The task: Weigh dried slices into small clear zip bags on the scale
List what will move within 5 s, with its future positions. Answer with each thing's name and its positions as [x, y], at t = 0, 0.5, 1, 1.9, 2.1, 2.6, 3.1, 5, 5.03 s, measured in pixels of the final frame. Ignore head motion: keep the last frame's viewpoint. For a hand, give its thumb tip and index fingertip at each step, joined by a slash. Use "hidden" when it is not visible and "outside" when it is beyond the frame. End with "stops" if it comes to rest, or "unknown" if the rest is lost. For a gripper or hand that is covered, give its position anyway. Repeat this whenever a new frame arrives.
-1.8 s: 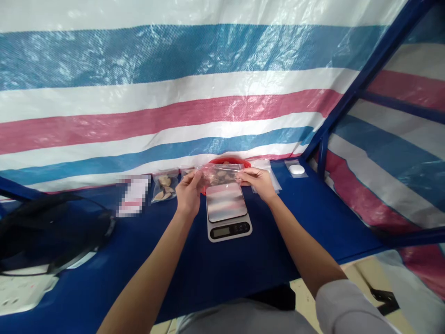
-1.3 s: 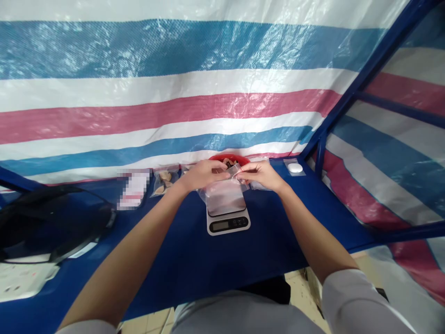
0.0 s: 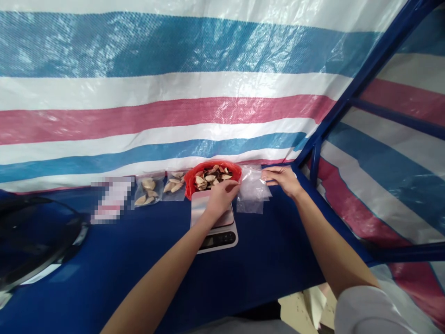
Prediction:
left hand: [240, 187]/[240, 187] [256, 203]/[256, 199] [260, 205]/[258, 196] [259, 204]/[255, 197] [249, 198]/[249, 190] [185, 205]/[187, 196] [188, 216]/[186, 202] [180, 191]/[186, 185] [180, 191]/[186, 185]
right hand: [262, 172]/[262, 171] [258, 166]/[258, 166] [257, 176]/[254, 171] [248, 179]/[242, 174] [251, 181]/[244, 175] [241, 207]/[237, 199] [240, 210]/[235, 201] [243, 204]/[237, 196] [243, 204]/[237, 196]

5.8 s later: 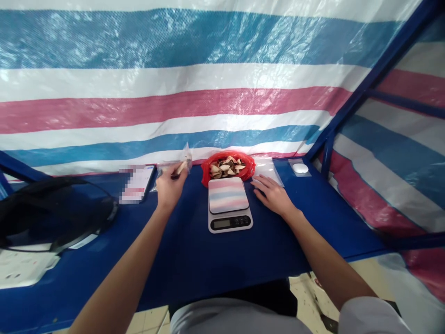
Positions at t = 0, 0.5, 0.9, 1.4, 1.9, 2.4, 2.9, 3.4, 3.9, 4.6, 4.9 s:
clear zip bag of dried slices: [183, 163] [214, 184] [223, 191] [221, 189] [217, 188] [215, 187] stops
left hand: [187, 169]/[184, 164] [210, 190]/[209, 182] [213, 194]/[213, 186] [208, 189]/[208, 181] [202, 181]/[201, 177] [222, 170]/[218, 180] [219, 168]/[216, 176] [223, 170]/[219, 179] [214, 171]/[210, 177] [220, 171]/[217, 179] [220, 174]/[213, 180]
right hand: [256, 190]/[250, 183] [241, 183]/[236, 172] [236, 179]/[232, 171] [232, 183]/[231, 177] [228, 179]/[229, 175] [221, 175]/[221, 169] [218, 173]/[218, 173] [220, 175]/[219, 177] [224, 173]/[225, 174] [223, 177]/[223, 181] [223, 175]/[223, 178]

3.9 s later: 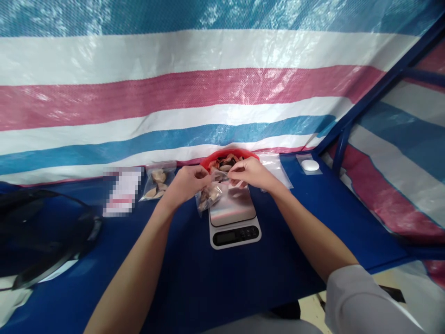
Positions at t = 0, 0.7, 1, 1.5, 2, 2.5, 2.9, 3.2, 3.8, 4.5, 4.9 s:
clear zip bag of dried slices: [213, 191] [216, 195] [215, 194] [214, 193] [217, 187] [219, 191] [219, 191] [218, 188] [218, 177] [216, 153] [226, 148]
left hand: [214, 177]/[209, 184] [221, 176]/[218, 185] [221, 180]/[213, 187] [208, 181]/[200, 183] [225, 198]/[222, 167] [226, 197]/[227, 170] [227, 196]/[226, 171] [226, 195]/[225, 174] [216, 183]/[210, 177] [210, 155]/[204, 149] [220, 146]/[217, 143]
right hand: [226, 178]/[227, 180] [225, 183]/[225, 188] [225, 181]/[225, 184] [229, 180]/[228, 183] [230, 176]/[227, 177] [218, 179]/[224, 184] [219, 181]/[227, 188] [221, 179]/[220, 180] [233, 169]/[233, 165] [235, 141]/[232, 138] [241, 143]/[239, 143]

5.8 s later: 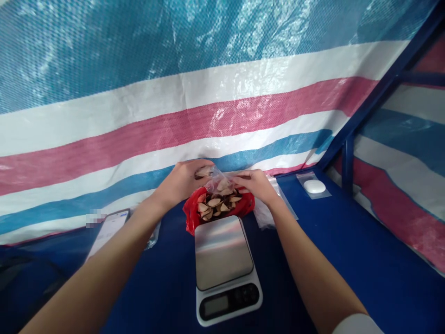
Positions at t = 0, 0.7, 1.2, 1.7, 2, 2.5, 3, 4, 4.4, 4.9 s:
clear zip bag of dried slices: [218, 182] [214, 182] [208, 181] [212, 180] [214, 180] [205, 180] [195, 183] [213, 181] [207, 185] [203, 186]
left hand: [210, 176]/[215, 168] [208, 178]/[210, 170] [201, 183]/[199, 170] [202, 176]/[202, 176] [204, 172]/[203, 174] [195, 172]/[193, 173] [177, 175]/[177, 176] [198, 171]/[198, 173] [194, 174]/[193, 175] [188, 175]/[187, 176]
right hand: [231, 179]/[228, 178] [228, 181]/[227, 187] [224, 182]/[223, 188] [229, 179]/[227, 181] [227, 180]/[224, 179] [222, 184]/[220, 186] [213, 184]/[212, 189] [232, 182]/[231, 185] [230, 190]/[228, 193] [225, 193]/[225, 196]

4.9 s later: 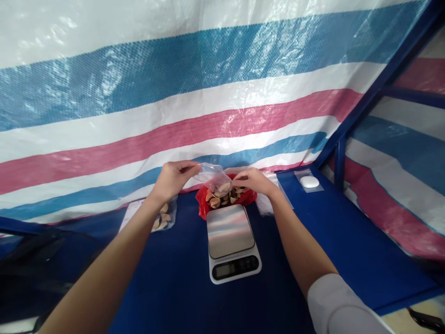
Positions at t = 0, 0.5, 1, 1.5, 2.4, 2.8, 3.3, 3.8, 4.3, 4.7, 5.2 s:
clear zip bag of dried slices: [215, 177] [213, 176] [217, 175] [223, 168] [222, 176] [222, 189] [225, 212] [230, 226] [231, 229] [238, 224] [263, 217]
left hand: [204, 168]/[202, 169] [205, 168]/[203, 170] [207, 165]/[205, 168] [216, 157]/[215, 160] [208, 168]/[207, 171] [208, 187]/[207, 183] [214, 210]/[216, 205] [217, 220]/[215, 218] unknown
right hand: [232, 184]/[231, 187] [231, 184]/[229, 187] [234, 178]/[233, 181] [239, 173]/[237, 173] [240, 173]/[239, 171] [236, 178]/[236, 176] [236, 200]/[236, 198] [243, 206]/[242, 202] [241, 214]/[240, 209] [257, 212]/[255, 202] [271, 197]/[268, 192]

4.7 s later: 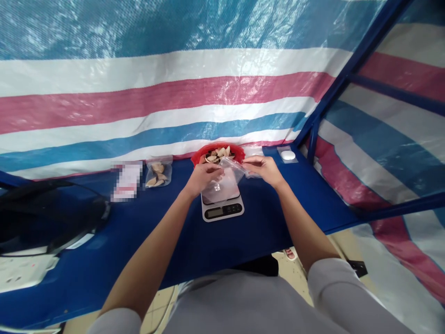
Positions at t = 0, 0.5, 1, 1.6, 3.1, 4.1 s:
clear zip bag of dried slices: [226, 179] [246, 175] [257, 161] stops
left hand: [227, 171]/[224, 173] [241, 173]/[238, 171] [257, 177]/[259, 171] [258, 178]/[257, 176] [256, 178]/[253, 174] [193, 194]/[192, 183]
right hand: [242, 167]/[241, 163] [254, 158]/[252, 157] [261, 145]/[261, 146] [260, 146]/[258, 143] [257, 163]/[250, 158] [243, 186]/[238, 177]

